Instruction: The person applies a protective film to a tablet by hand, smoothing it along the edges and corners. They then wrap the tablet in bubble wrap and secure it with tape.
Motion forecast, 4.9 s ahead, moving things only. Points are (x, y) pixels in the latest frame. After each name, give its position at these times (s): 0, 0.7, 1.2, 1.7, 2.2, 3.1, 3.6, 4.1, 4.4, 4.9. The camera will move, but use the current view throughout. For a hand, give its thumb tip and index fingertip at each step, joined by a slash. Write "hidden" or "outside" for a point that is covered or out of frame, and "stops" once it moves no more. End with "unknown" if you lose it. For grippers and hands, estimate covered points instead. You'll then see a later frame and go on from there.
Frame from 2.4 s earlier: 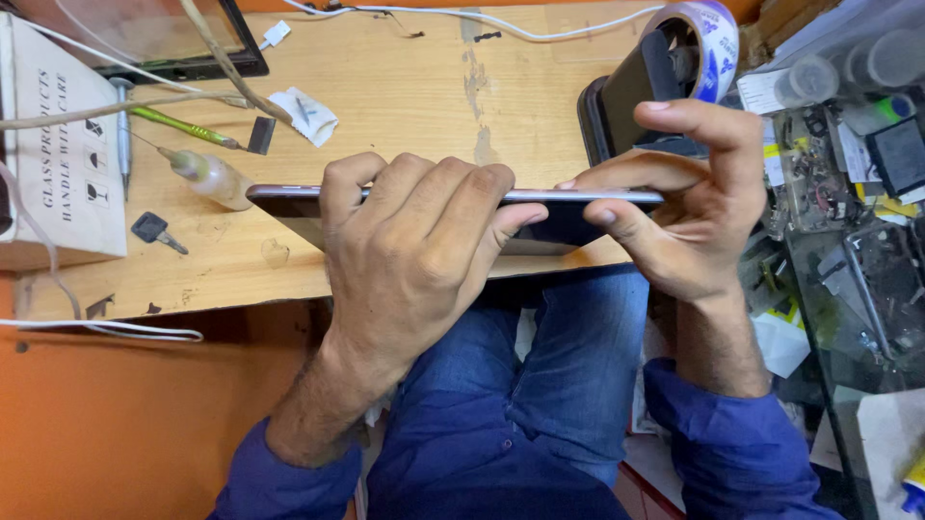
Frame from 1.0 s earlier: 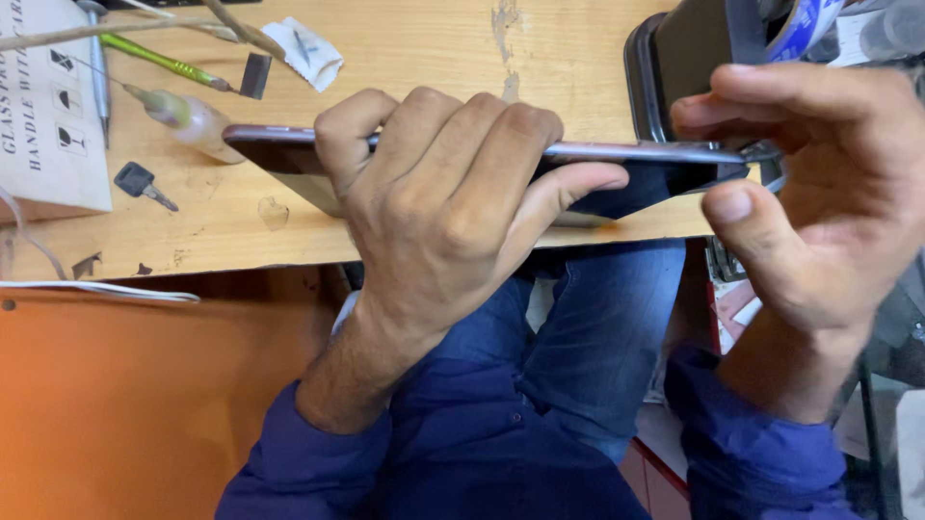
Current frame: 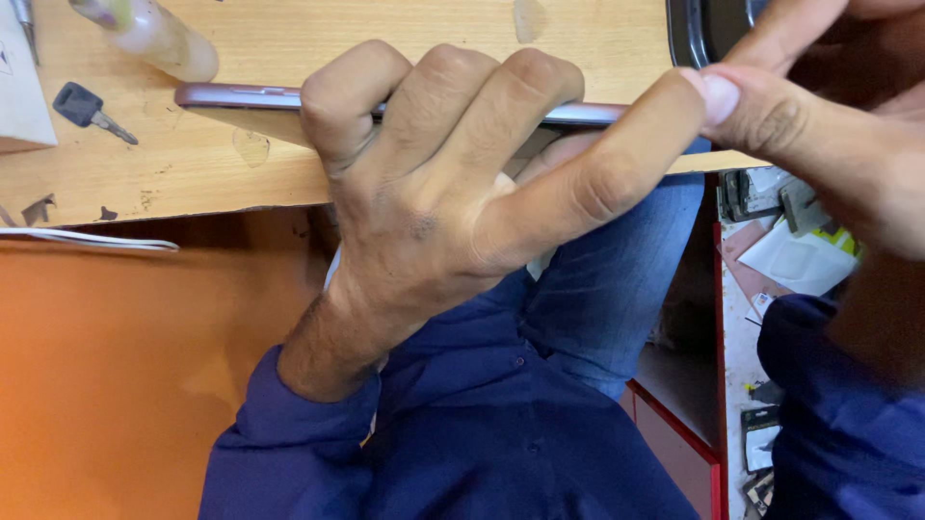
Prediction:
black tablet: (477, 123) (496, 132) (551, 78) (520, 101) (577, 170) (513, 106) (505, 89) (505, 89) (505, 89) (484, 85)
strip of clear tape: hidden hidden hidden hidden hidden hidden outside (835, 91) (831, 127) (726, 170)
left hand: (554, 145)/(652, 105) (587, 166)/(595, 115) unknown
right hand: (694, 107)/(717, 109) (636, 111)/(626, 122) (755, 188)/(750, 82) (716, 184)/(714, 99) (667, 242)/(705, 180) (616, 191)/(637, 174) outside (850, 119)/(833, 115) (854, 122)/(855, 121) (741, 175)/(763, 185)

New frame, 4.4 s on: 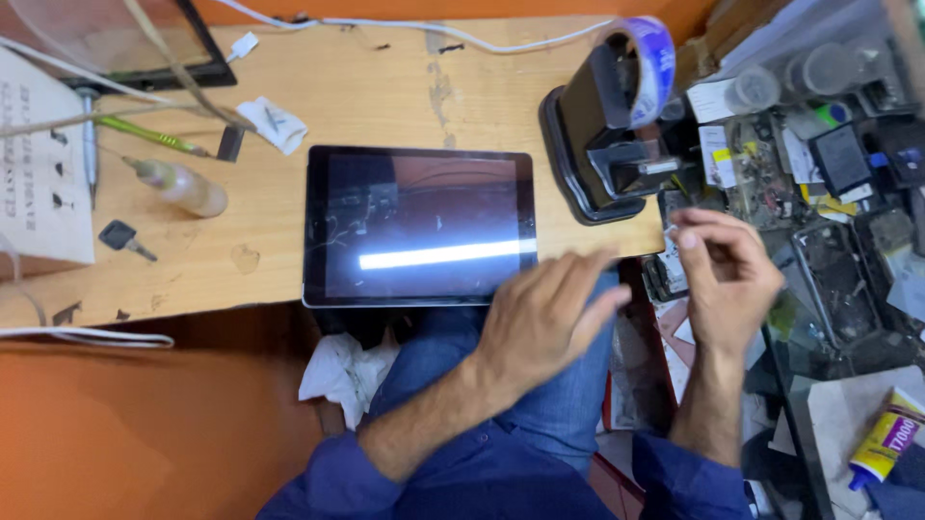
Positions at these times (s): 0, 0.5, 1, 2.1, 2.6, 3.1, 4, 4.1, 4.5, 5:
black tablet: (421, 227) (407, 232) (426, 308) (411, 312) (413, 308) (429, 314) (399, 292) (382, 292) (391, 256) (390, 253)
strip of clear tape: (672, 235) (564, 283) (430, 256) (405, 264) (405, 263) (385, 247) hidden hidden hidden hidden
left hand: (620, 307)/(602, 261) (420, 290)/(439, 279) (432, 358)/(437, 337) (434, 363)/(445, 356) (434, 363)/(445, 356) (434, 363)/(447, 358) (279, 376)/(204, 355) (335, 355)/(162, 329) (404, 251)/(296, 226) (364, 234)/(313, 215)
right hand: (684, 231)/(687, 230) (576, 285)/(584, 292) (453, 249)/(460, 231) (419, 267)/(439, 252) (423, 261)/(441, 244) (359, 262)/(362, 175) (471, 299)/(485, 275) (462, 304)/(478, 274) (430, 256)/(436, 224) (391, 222)/(418, 200)

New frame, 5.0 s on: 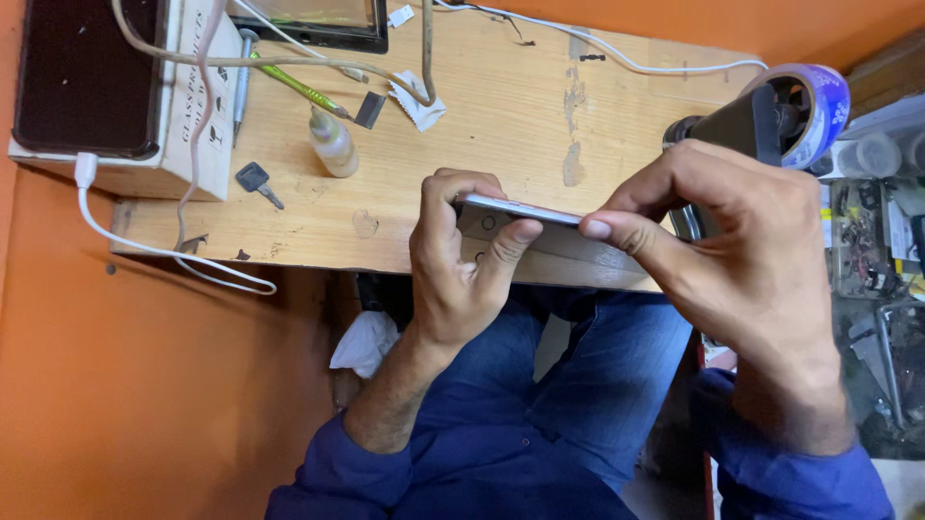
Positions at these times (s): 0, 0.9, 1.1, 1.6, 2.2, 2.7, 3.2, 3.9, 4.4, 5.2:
black tablet: (585, 246) (590, 258) (599, 276) (585, 232) (513, 289) (515, 242) (503, 220) (533, 219) (530, 223) (543, 211)
strip of clear tape: hidden hidden hidden hidden hidden hidden hidden hidden (771, 193) (669, 328)
left hand: (538, 222)/(488, 193) (556, 260)/(467, 210) (559, 271)/(472, 209) (594, 270)/(464, 155) (515, 415)/(517, 364) (427, 305)/(455, 274) (559, 336)/(570, 297) (548, 304)/(578, 288) (725, 248)/(722, 197) (583, 326)/(650, 259)
right hand: (587, 215)/(622, 200) (577, 230)/(599, 246) (551, 250)/(576, 257) (658, 269)/(663, 247) (564, 319)/(568, 292) (530, 327)/(504, 313) (606, 329)/(602, 284) (830, 257)/(819, 248) (786, 208)/(787, 211) (623, 387)/(645, 380)

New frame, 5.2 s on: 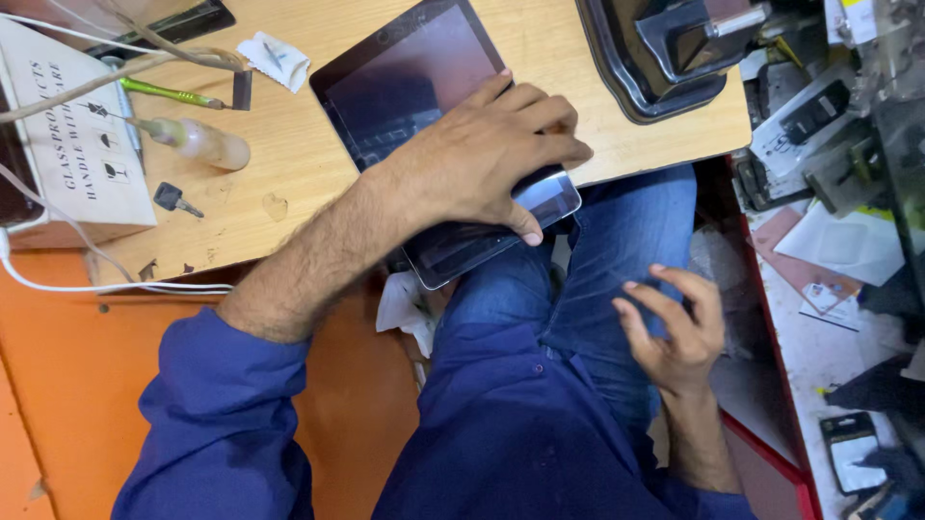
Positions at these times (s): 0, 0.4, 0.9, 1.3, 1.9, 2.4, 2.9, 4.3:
black tablet: (445, 137) (438, 139) (503, 263) (528, 341) (493, 307) (487, 308) (492, 312) (511, 375)
strip of clear tape: (627, 224) (593, 306) (807, 404) (665, 399) (548, 254) (524, 240) (522, 235) (536, 335)
left hand: (531, 248)/(582, 150) (534, 242)/(548, 145) (564, 318)/(489, 229) (513, 320)/(493, 294) (469, 265)/(457, 253) (459, 257)/(450, 245) (455, 257)/(451, 248) (536, 356)/(505, 334)
right hand: (617, 298)/(636, 286) (586, 321)/(606, 310) (780, 451)/(839, 430) (683, 390)/(700, 361) (567, 271)/(587, 244) (543, 253)/(567, 223) (520, 250)/(503, 154) (548, 346)/(551, 329)

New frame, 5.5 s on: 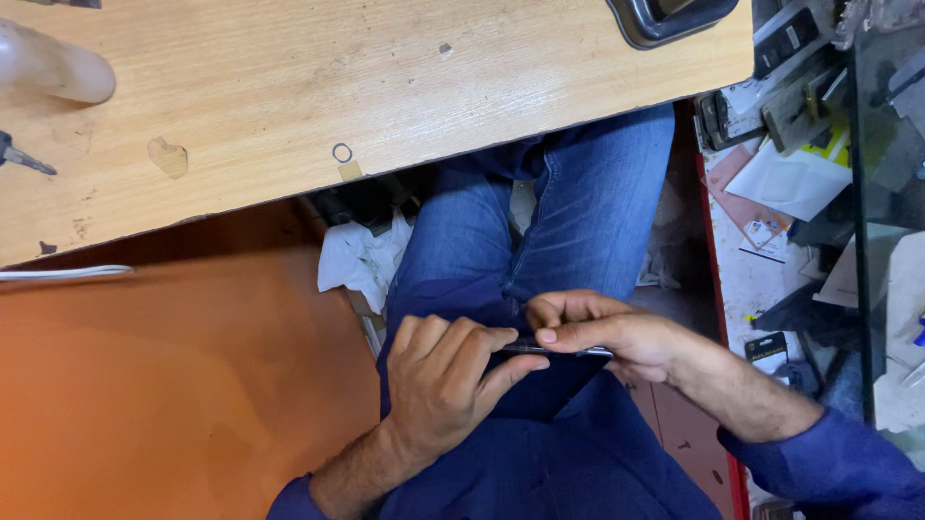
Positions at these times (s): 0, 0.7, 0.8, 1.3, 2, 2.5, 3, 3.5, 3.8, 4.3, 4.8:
black tablet: (520, 373) (499, 360) (495, 353) (528, 321) (748, 245) (771, 249) (603, 274) (534, 273) (528, 279) stops
strip of clear tape: hidden hidden hidden hidden outside outside (877, 178) (579, 181) (559, 188) stops
left hand: (546, 364)/(504, 341) (523, 327)/(497, 297) (515, 321)/(489, 291) (484, 284)/(483, 263) (741, 94)/outside (758, 110)/outside (608, 221)/(603, 116) (539, 228)/(526, 148) (535, 228)/(521, 148) (532, 236)/(520, 160) (532, 242)/(520, 187)
right hand: (541, 338)/(569, 338) (557, 276)/(538, 304) (553, 295)/(532, 292) (631, 286)/(602, 268) outside outside (876, 217)/(916, 195) (614, 189)/(629, 167) (593, 201)/(612, 185) (593, 195)/(602, 179) (582, 206)/(596, 75)

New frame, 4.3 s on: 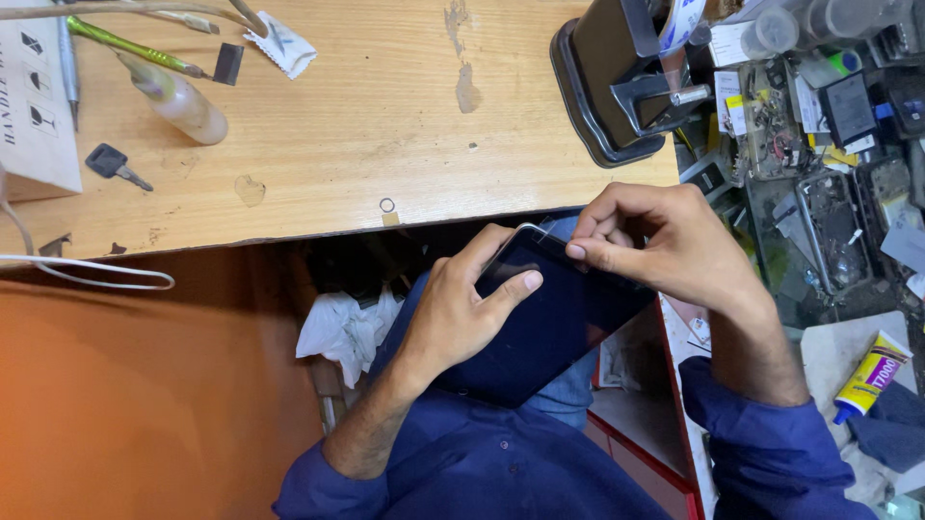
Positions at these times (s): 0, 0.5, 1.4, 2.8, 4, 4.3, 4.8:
black tablet: (532, 313) (531, 319) (519, 361) (526, 387) (527, 267) (454, 213) (462, 177)
strip of clear tape: (555, 243) (550, 249) (550, 322) (543, 376) hidden hidden hidden
left hand: (535, 278)/(525, 226) (533, 286)/(523, 247) (522, 345)/(514, 315) (550, 399)/(506, 383) (571, 425)/(555, 363) (479, 334)/(481, 288) (547, 324)/(542, 258)
right hand: (577, 250)/(583, 241) (568, 263)/(576, 175) (576, 340)/(576, 301) (549, 370)/(572, 385) (606, 301)/(607, 259) (521, 257)/(525, 229) (755, 152)/(749, 149)

